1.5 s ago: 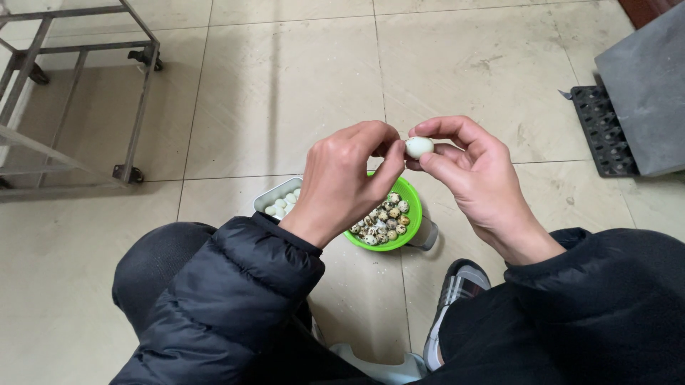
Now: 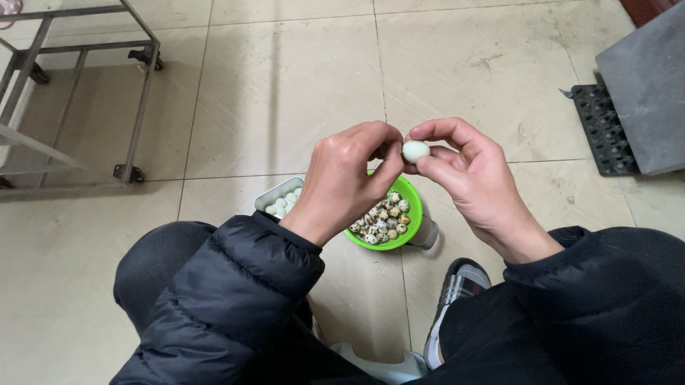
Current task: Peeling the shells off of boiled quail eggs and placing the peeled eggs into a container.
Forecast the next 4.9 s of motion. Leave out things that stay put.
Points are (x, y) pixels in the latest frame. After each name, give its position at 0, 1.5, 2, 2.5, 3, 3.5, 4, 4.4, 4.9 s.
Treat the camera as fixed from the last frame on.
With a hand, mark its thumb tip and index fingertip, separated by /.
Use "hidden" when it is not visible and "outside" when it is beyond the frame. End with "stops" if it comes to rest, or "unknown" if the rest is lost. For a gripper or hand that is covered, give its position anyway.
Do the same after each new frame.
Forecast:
right hand: (419, 164)/(414, 131) (424, 162)/(416, 131) (429, 156)/(416, 134) (431, 155)/(417, 133) (430, 154)/(414, 133) (429, 152)/(413, 134) (430, 150)/(417, 131) (424, 155)/(416, 130) (424, 157)/(416, 129)

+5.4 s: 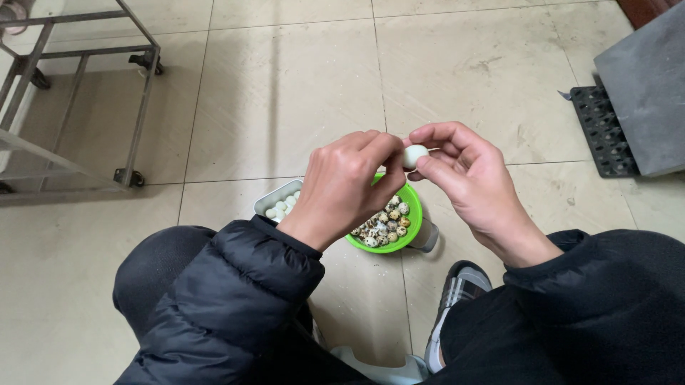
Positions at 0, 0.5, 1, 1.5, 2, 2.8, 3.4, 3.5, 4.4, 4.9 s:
left hand: (396, 157)/(395, 159) (390, 149)/(392, 148) (406, 159)/(411, 145) (408, 166)/(407, 159) (407, 163)/(405, 158) (406, 165)/(404, 158) (408, 162)/(413, 152) (405, 164)/(407, 158) (403, 160)/(408, 156) (409, 169)/(404, 165)
right hand: (420, 162)/(415, 133) (432, 147)/(415, 133) (428, 142)/(416, 134) (423, 144)/(413, 136) (425, 141)/(413, 134) (426, 142)/(415, 135) (429, 140)/(416, 135) (427, 139)/(415, 134) (427, 142)/(415, 142) (426, 139)/(418, 150)

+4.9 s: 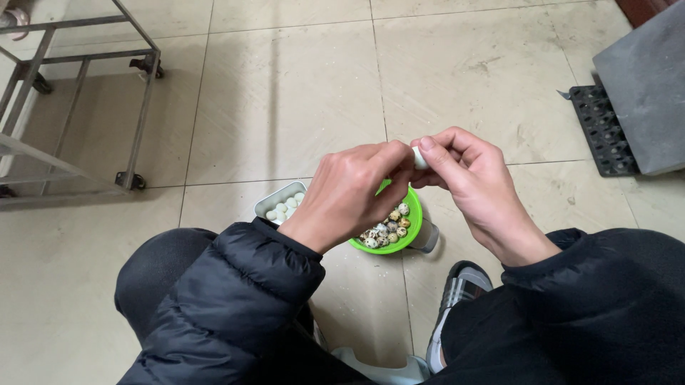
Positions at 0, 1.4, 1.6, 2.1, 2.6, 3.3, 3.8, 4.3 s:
left hand: (407, 171)/(402, 168) (407, 171)/(406, 163) (407, 170)/(411, 159) (404, 168)/(409, 162) (405, 167)/(409, 164) (403, 164)/(403, 161) (400, 160)/(399, 159) (405, 164)/(403, 162)

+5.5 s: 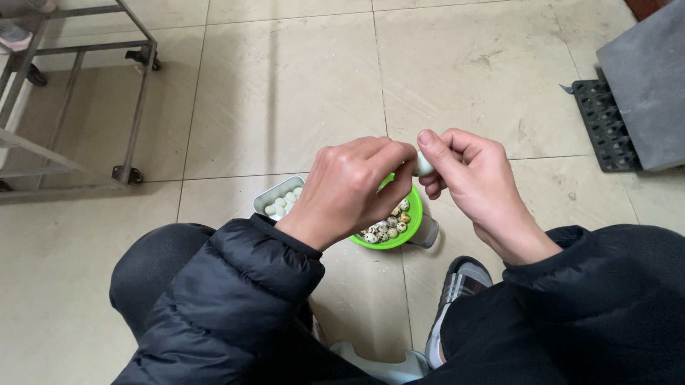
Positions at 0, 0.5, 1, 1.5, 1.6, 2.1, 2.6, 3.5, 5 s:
left hand: (409, 164)/(404, 164) (411, 166)/(399, 171) (408, 158)/(409, 155) (404, 164)/(401, 167) (402, 164)/(400, 164) (405, 165)/(403, 166) (402, 153)/(395, 167) (413, 154)/(415, 144) (412, 165)/(412, 160)
right hand: (420, 132)/(424, 166) (416, 137)/(422, 171) (429, 128)/(423, 157) (419, 138)/(423, 167) (418, 135)/(421, 166) (421, 134)/(426, 167) (426, 130)/(418, 155) (431, 131)/(418, 137) (430, 132)/(414, 136)

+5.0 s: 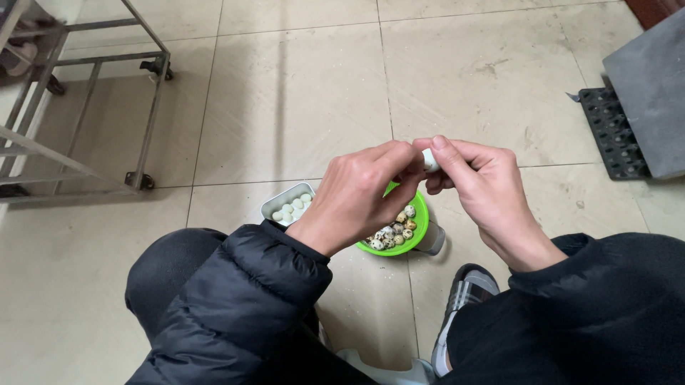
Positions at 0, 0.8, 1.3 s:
left hand: (418, 173)/(417, 168) (407, 159)/(408, 156) (412, 170)/(409, 167)

